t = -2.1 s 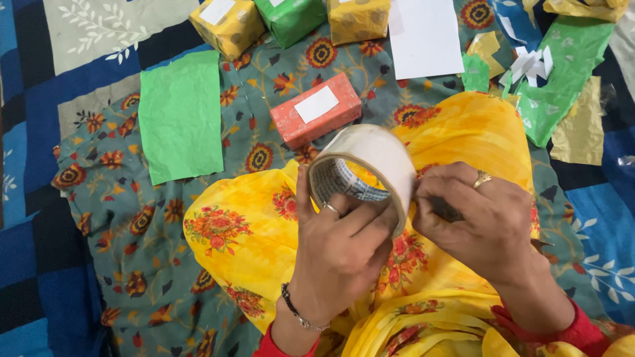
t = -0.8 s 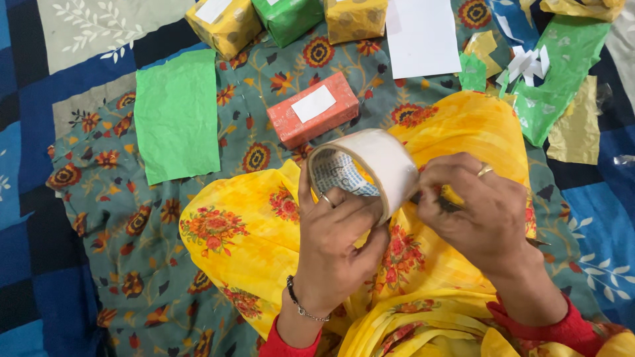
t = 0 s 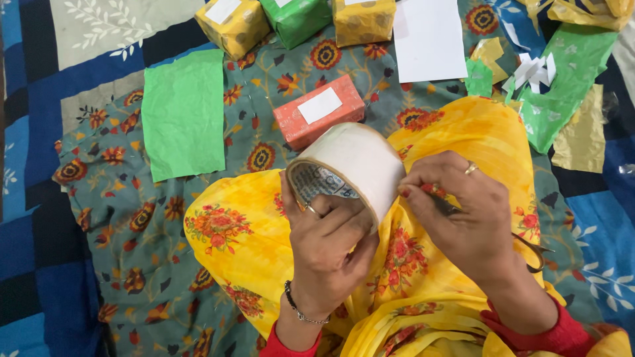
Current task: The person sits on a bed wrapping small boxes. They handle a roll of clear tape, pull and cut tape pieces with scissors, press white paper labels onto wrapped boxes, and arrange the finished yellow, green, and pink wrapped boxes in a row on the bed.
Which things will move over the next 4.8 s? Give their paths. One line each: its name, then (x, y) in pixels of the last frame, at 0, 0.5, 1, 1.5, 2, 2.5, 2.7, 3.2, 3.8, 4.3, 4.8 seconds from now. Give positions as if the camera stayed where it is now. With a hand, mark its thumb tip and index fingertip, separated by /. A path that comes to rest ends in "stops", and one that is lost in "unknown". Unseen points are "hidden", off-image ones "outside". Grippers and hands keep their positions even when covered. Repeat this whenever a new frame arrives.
roll of clear tape: (346, 176) (351, 178) (329, 207) (349, 224) (359, 216) (388, 224) (386, 230) (377, 232) (352, 241) (404, 216) (391, 195)
left hand: (371, 231)/(372, 225) (365, 223)/(370, 212) (307, 229)/(302, 217) (331, 225)/(323, 232) (334, 233)/(340, 223) (390, 231)/(366, 216) (390, 231)/(387, 219) (368, 243)/(369, 227) (330, 263)/(337, 250) (392, 237)/(394, 192) (399, 227)/(378, 172)
right hand: (408, 190)/(412, 183) (419, 178)/(411, 184) (445, 163)/(437, 172) (462, 176)/(457, 184) (483, 185)/(478, 188) (471, 214)/(467, 212) (493, 207)/(490, 203) (526, 185)/(525, 187) (574, 127)/(561, 128) (564, 133)/(538, 139) (506, 139)/(499, 137)

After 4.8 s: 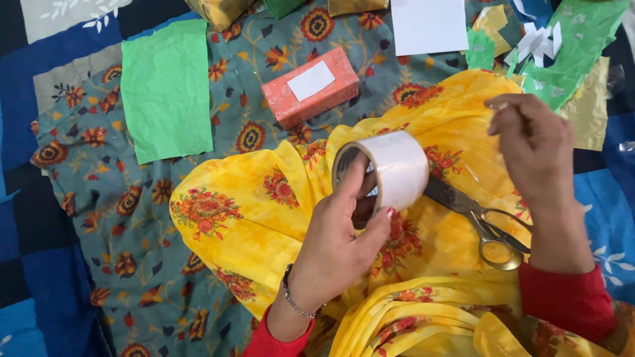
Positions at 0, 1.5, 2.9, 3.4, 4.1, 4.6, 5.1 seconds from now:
roll of clear tape: (382, 177) (377, 164) (390, 169) (399, 176) (396, 179) (391, 176) (399, 179)
left hand: (390, 211)/(368, 152) (386, 201)/(367, 164) (383, 189)/(382, 173) (404, 207)/(389, 200) (398, 211)/(381, 211) (383, 212)/(382, 204) (387, 210)/(385, 210)
right hand: (505, 114)/(497, 112) (532, 130)/(514, 141) (413, 196)/(416, 147) (431, 202)/(441, 165) (423, 209)/(440, 171) (428, 201)/(433, 140) (430, 211)/(441, 153)

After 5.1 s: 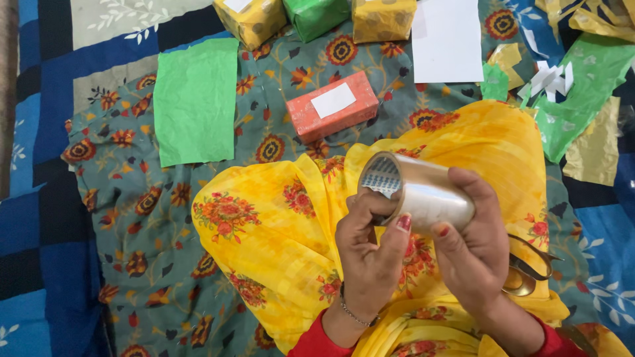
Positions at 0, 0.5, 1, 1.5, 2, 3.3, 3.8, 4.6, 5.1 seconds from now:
roll of clear tape: (416, 193) (416, 194) (418, 190) (418, 197) (421, 194) (384, 191) (386, 195) (397, 232) (394, 229)
left hand: (404, 221)/(401, 222) (403, 225)/(398, 225) (401, 222)/(402, 218) (403, 218)/(393, 227) (403, 222)/(400, 226) (428, 231)/(429, 212) (434, 234)/(431, 217) (399, 197)/(398, 202) (398, 187)/(396, 195)
right hand: (444, 226)/(456, 172) (442, 227)/(455, 174) (447, 220)/(458, 168) (438, 230)/(463, 181) (442, 226)/(465, 176) (444, 207)/(443, 193) (444, 208)/(442, 196) (434, 229)/(425, 192) (432, 232)/(413, 181)

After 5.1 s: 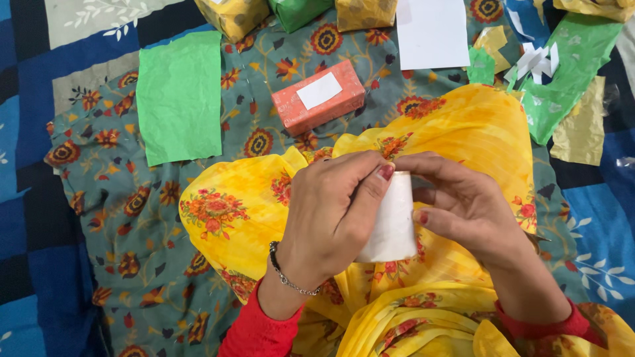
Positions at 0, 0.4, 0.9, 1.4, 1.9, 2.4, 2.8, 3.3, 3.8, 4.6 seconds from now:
roll of clear tape: (383, 214) (378, 211) (386, 222) (394, 223) (389, 190) (390, 187) (399, 190) (399, 188) (407, 193) (407, 190)
left hand: (385, 170)/(384, 179) (376, 166)/(376, 175) (399, 186)/(391, 196) (401, 191)/(396, 193) (381, 203)/(374, 187) (396, 211)/(392, 195) (408, 217)/(401, 200) (400, 216)/(397, 198) (410, 224)/(404, 214) (404, 228)/(405, 209)
right hand: (421, 216)/(402, 166) (416, 217)/(416, 182) (418, 229)/(417, 176) (418, 209)/(417, 172) (430, 207)/(412, 188) (421, 207)/(412, 171) (430, 214)/(426, 175) (420, 212)/(419, 171) (430, 224)/(431, 186) (426, 225)/(431, 177)

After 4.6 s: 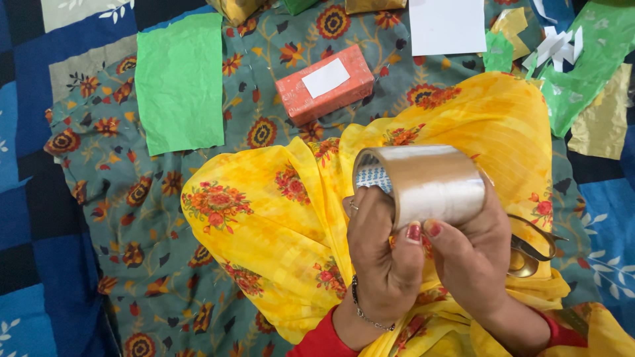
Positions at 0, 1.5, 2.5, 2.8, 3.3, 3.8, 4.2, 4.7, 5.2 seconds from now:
roll of clear tape: (420, 185) (385, 170) (410, 173) (408, 176) (414, 177) (433, 212) (429, 221) (436, 221) (437, 220)
left hand: (416, 228)/(417, 207) (375, 196)/(390, 168) (386, 197)/(391, 170) (392, 200)/(391, 181) (384, 189)/(385, 177) (432, 253)/(434, 251) (442, 273)/(421, 269) (445, 257)/(421, 266) (442, 255)/(441, 259)
right hand: (439, 223)/(445, 170) (532, 135)/(536, 107) (441, 186)/(424, 162) (440, 188)/(421, 165) (433, 192)/(422, 168) (438, 175)/(432, 190) (410, 190)/(419, 204) (426, 188)/(421, 196) (428, 189)/(424, 197)

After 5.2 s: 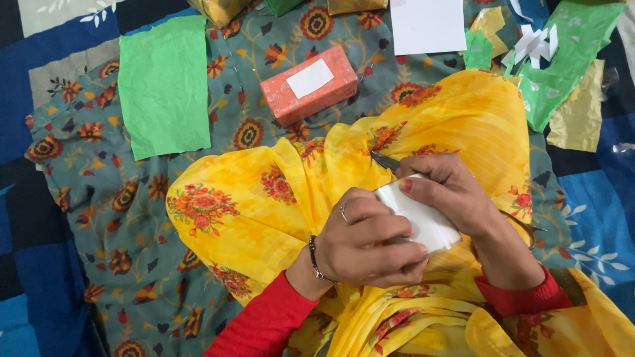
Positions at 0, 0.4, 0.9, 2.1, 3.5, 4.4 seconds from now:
roll of clear tape: (417, 215) (418, 214) (415, 192) (396, 171) (381, 174) (386, 172)
left hand: (421, 249)/(419, 252) (420, 248)/(415, 251) (414, 235)/(392, 224) (372, 209)/(373, 195) (377, 199)/(346, 156) (380, 194)/(350, 159)
right hand: (408, 186)/(405, 194) (404, 187)/(402, 194) (442, 162)/(430, 176) (444, 166)/(428, 167) (421, 168)/(398, 161) (430, 167)/(407, 158)

